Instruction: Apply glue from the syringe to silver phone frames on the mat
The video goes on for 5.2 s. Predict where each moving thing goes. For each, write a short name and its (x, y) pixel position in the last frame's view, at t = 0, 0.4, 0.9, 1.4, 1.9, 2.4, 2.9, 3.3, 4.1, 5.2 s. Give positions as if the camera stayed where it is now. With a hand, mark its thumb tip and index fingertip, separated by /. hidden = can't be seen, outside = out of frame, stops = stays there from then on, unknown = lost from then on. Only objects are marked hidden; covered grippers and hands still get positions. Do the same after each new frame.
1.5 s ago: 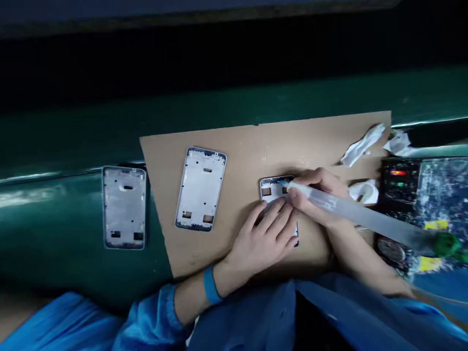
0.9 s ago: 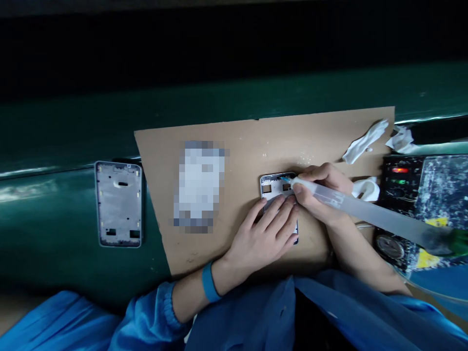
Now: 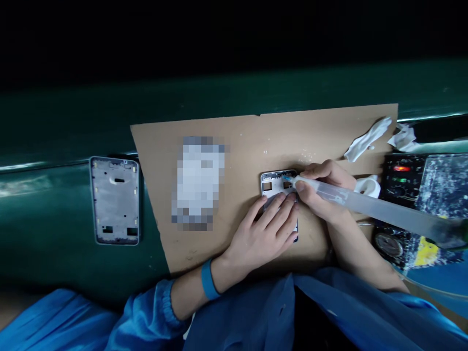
clear glue syringe with blue tip: (378, 209) (378, 207) (377, 207) (376, 207) (374, 208) (374, 208) (373, 207) (374, 207) (385, 202) (402, 212)
silver phone frame: (279, 207) (279, 207) (279, 206) (279, 206) (279, 207) (279, 207) (279, 208) (279, 208) (279, 209) (287, 15)
silver phone frame: (199, 183) (199, 183) (199, 183) (199, 183) (199, 183) (199, 183) (199, 183) (199, 183) (199, 183) (267, 202)
left hand: (297, 231)/(295, 207) (296, 231)/(295, 207) (295, 232)/(296, 207) (296, 232)/(295, 207) (296, 232)/(295, 208) (295, 231)/(296, 207) (296, 231)/(296, 206) (295, 232)/(296, 207) (297, 233)/(296, 206) (269, 221)/(285, 202)
right hand: (293, 182)/(303, 186) (293, 184)/(303, 186) (294, 185)/(302, 186) (291, 186)/(299, 186) (291, 187)/(299, 185) (289, 186)/(299, 182) (289, 184)/(298, 182) (289, 185)/(299, 183) (300, 181)/(309, 182) (337, 176)/(333, 177)

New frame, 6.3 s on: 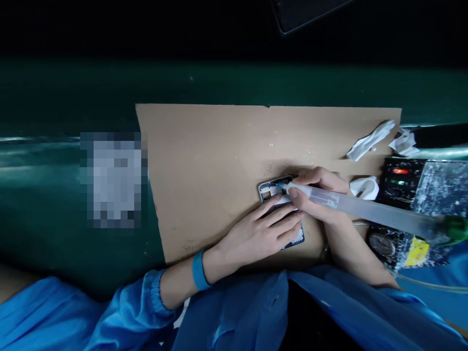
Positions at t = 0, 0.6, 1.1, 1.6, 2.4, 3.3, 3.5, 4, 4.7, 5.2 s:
clear glue syringe with blue tip: (369, 211) (372, 211) (374, 211) (377, 209) (379, 208) (375, 208) stops

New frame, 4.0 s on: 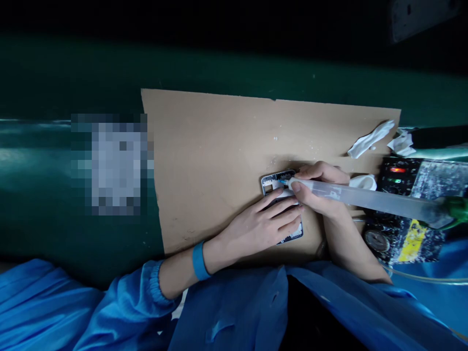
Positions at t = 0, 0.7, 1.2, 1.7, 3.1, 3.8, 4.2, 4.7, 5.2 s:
clear glue syringe with blue tip: (374, 199) (373, 199) (372, 199) (374, 199) (412, 212) (371, 200) (365, 201) stops
silver phone frame: (282, 207) (281, 207) (281, 206) (281, 207) outside outside hidden hidden hidden
silver phone frame: (116, 165) (116, 165) (116, 165) (116, 165) (271, 197) (278, 208) stops
left hand: (284, 223)/(297, 220) (285, 224)/(298, 220) (286, 224)/(298, 220) (283, 223)/(297, 220) (258, 214)/(284, 202) (284, 228)/(294, 222) (283, 227)/(294, 223) (282, 226)/(296, 221) (282, 226)/(296, 217)
right hand: (289, 182)/(298, 185) (288, 182)/(296, 184) (288, 182)/(297, 183) (288, 183)/(297, 185) (359, 168)/(346, 173) (286, 185)/(295, 187) (284, 184)/(291, 186) (285, 183)/(295, 184) (284, 180)/(295, 184)

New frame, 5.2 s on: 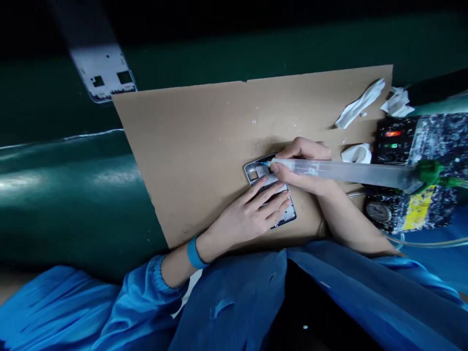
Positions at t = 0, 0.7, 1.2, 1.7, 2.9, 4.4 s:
silver phone frame: (97, 51) (97, 51) (97, 51) (97, 51) (188, 9) (88, 115)
left hand: (275, 210)/(289, 200) (275, 210)/(288, 202) (276, 210)/(287, 202) (271, 211)/(278, 197) (204, 75)/outside (157, 158)/(54, 135)

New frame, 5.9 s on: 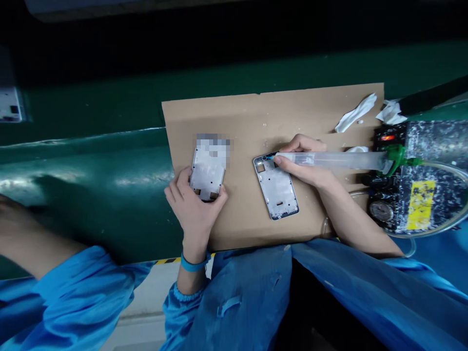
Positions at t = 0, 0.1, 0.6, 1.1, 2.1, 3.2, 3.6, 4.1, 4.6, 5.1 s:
clear glue syringe with blue tip: (336, 160) (337, 159) (371, 153) (395, 157) (352, 176) (351, 184) (350, 186) (352, 185) stops
silver phone frame: (276, 185) (276, 185) (283, 174) (288, 59) stops
silver phone frame: (209, 169) (209, 169) (210, 175) (232, 172) (274, 202) stops
left hand: (217, 188)/(192, 168) (218, 186)/(190, 166) (284, 218)/(291, 188) (231, 188)/(224, 159) (295, 204)/(302, 204) (294, 201)/(299, 206) stops
right hand: (272, 159)/(284, 160) (272, 160)/(285, 161) (314, 135)/(316, 142) (342, 130)/(335, 138) (284, 173)/(293, 176) (282, 174)/(293, 177) (283, 176)/(293, 176) stops

